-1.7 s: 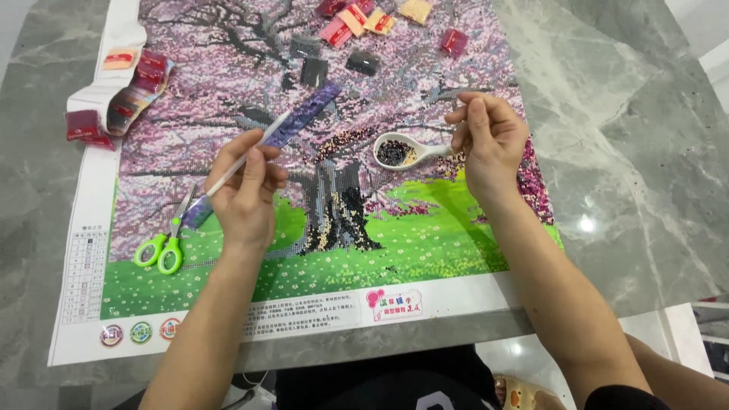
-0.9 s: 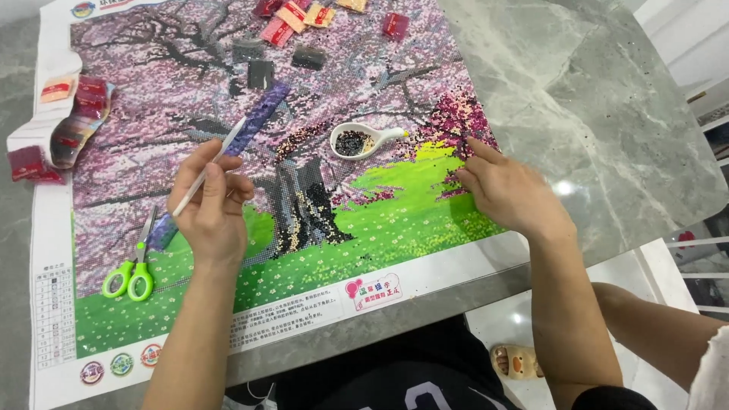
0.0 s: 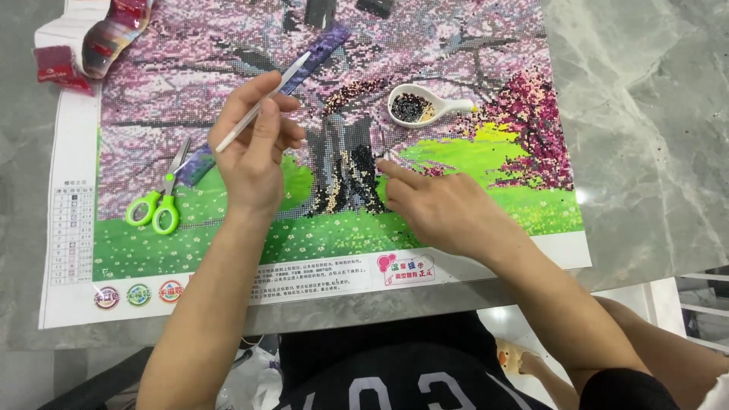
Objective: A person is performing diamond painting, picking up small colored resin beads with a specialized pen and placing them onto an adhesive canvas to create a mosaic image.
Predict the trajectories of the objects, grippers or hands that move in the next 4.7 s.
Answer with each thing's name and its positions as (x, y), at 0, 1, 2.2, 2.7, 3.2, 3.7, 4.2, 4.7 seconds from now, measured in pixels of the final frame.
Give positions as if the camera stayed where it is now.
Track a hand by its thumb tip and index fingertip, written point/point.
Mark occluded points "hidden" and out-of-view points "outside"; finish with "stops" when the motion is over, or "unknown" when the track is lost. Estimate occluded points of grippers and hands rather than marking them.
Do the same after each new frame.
white translucent diamond painting pen: (263, 101) (299, 88) (328, 25) (339, 70) (344, 87) (344, 28) (339, 24) (333, 16)
left hand: (272, 102)/(277, 79) (285, 84)/(310, 70) outside/(354, 22) (368, 74)/(307, 104) (369, 105)/(367, 111) (376, 27)/(375, 9) (375, 22)/(375, 6) (367, 8)/(370, 5)
right hand: (394, 204)/(404, 198) (386, 55)/(382, 42) (373, 36)/(387, 23) outside/(418, 3) (407, 9)/outside (397, 29)/(389, 12) stops

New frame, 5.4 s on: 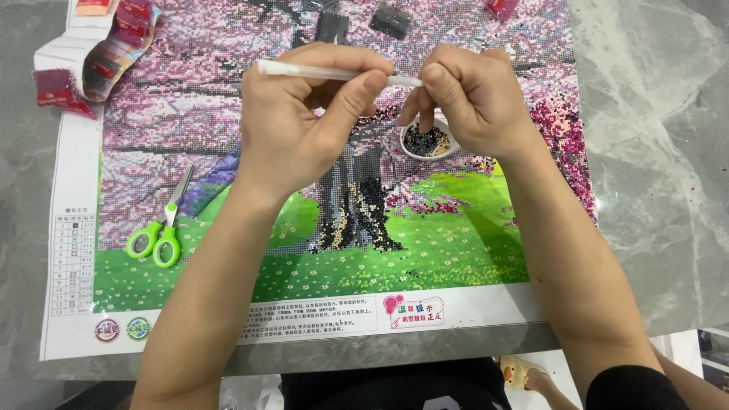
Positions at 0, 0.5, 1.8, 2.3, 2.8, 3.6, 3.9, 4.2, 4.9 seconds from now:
white translucent diamond painting pen: (339, 75) (342, 88) (336, 139) (135, 116) (202, 130) (359, 162) (374, 155) (359, 145) (349, 148)
left hand: (381, 77)/(386, 69) (388, 86)/(389, 75) (332, 156)/(348, 152) (154, 146)/(126, 174) unknown
right hand: (423, 68)/(427, 109) (448, 55)/(461, 112) (435, 123)/(449, 109) (446, 135)/(465, 117) (427, 153)/(450, 134) (410, 171)/(430, 146) (416, 161)/(437, 136) (416, 146)/(424, 132) (435, 132)/(438, 111)

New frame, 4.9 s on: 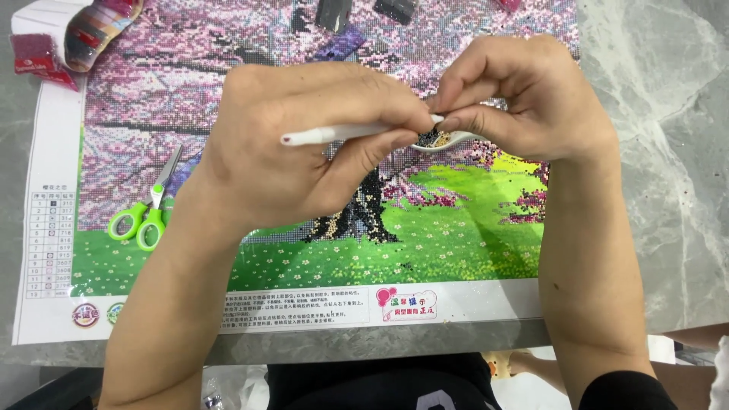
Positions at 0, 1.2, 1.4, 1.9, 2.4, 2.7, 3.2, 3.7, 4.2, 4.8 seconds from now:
white translucent diamond painting pen: (359, 130) (359, 142) (328, 126) (358, 137) (371, 121) (364, 93) (352, 160) (353, 151) (377, 166) (412, 185)
left hand: (418, 125)/(423, 125) (424, 148)/(433, 144) (413, 125)/(426, 115) (424, 133)/(437, 120) (422, 114)/(431, 110) (410, 97)/(409, 97) (381, 164)/(397, 161) (385, 160)/(377, 152) (410, 180)/(405, 178) (421, 200)/(423, 195)
right hand: (442, 122)/(446, 100) (475, 123)/(467, 103) (482, 124)/(469, 99) (480, 116)/(468, 95) (451, 86)/(453, 76) (442, 121)/(449, 121) (436, 161)/(429, 157) (416, 175)/(412, 164) (445, 149)/(444, 141) (466, 131)/(463, 117)

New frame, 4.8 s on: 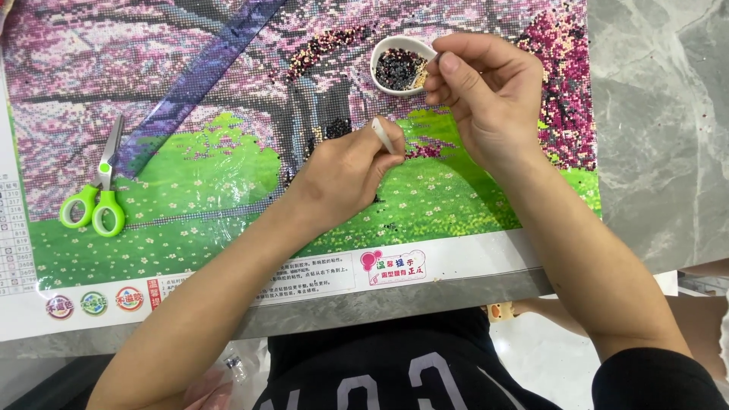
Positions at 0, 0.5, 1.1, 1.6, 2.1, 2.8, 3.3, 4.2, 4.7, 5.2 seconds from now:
white translucent diamond painting pen: (385, 137) (383, 132) (387, 133) (383, 132) (267, 106) (48, 173) (272, 0) (333, 18) (335, 43) (332, 44)
left hand: (397, 152)/(398, 147) (400, 151)/(397, 144) (402, 151)/(399, 142) (399, 148)/(396, 143) (289, 155)/(282, 141) (75, 201)/(70, 191) (340, 106)/(329, 73) (431, 72)/(409, 44) (439, 92)/(421, 63) (442, 95)/(425, 70)
right hand: (443, 62)/(438, 45) (440, 64)/(434, 49) (438, 66)/(433, 51) (444, 61)/(439, 49) (416, 97)/(421, 106) (345, 197)/(361, 184) (385, 132)/(380, 127) (478, 127)/(467, 116) (489, 139)/(486, 127) (496, 136)/(491, 126)

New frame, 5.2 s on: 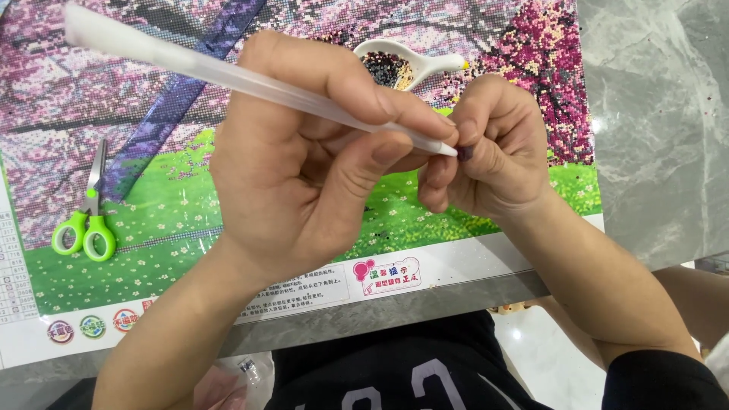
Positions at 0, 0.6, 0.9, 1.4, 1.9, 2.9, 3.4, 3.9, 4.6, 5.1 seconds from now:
white translucent diamond painting pen: (264, 87) (277, 95) (278, 91) (316, 72) (219, 92) (308, 120) (317, 126) (314, 128) (323, 137) (297, 123)
left hand: (389, 128)/(369, 103) (395, 130)/(373, 103) (394, 126)/(374, 100) (372, 105)/(351, 76) (277, 117)/(259, 95) (338, 149)/(329, 136) (341, 152)/(332, 141) (340, 154)/(333, 141) (342, 157)/(336, 149) (335, 146)/(318, 135)
right hand: (470, 150)/(466, 139) (465, 143)/(460, 135) (466, 143)/(464, 138) (469, 141)/(464, 120) (519, 59)/(514, 46) (521, 12)/(521, 31) (508, 20)/(524, 30) (504, 24)/(517, 38) (497, 29)/(507, 44) (466, 53)/(473, 56)

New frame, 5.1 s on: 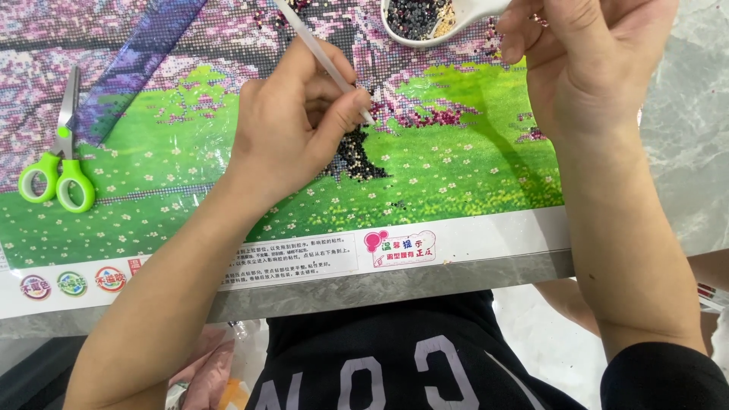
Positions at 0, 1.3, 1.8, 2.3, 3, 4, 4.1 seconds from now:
white translucent diamond painting pen: (323, 59) (314, 106) (322, 89) (366, 66) (391, 69) (376, 60) (376, 61)
left hand: (366, 93)/(347, 78) (357, 150)/(338, 117) (382, 103)/(372, 85) (384, 90)/(391, 62) (394, 96)/(406, 67) (386, 88)/(394, 54) (386, 86)/(393, 54)
right hand: outside (452, 181)/(456, 140) (515, 73)/(531, 50) (533, 15)/(541, 31) (501, 26)/(529, 40) (417, 107)/(406, 113) (415, 106)/(405, 113)

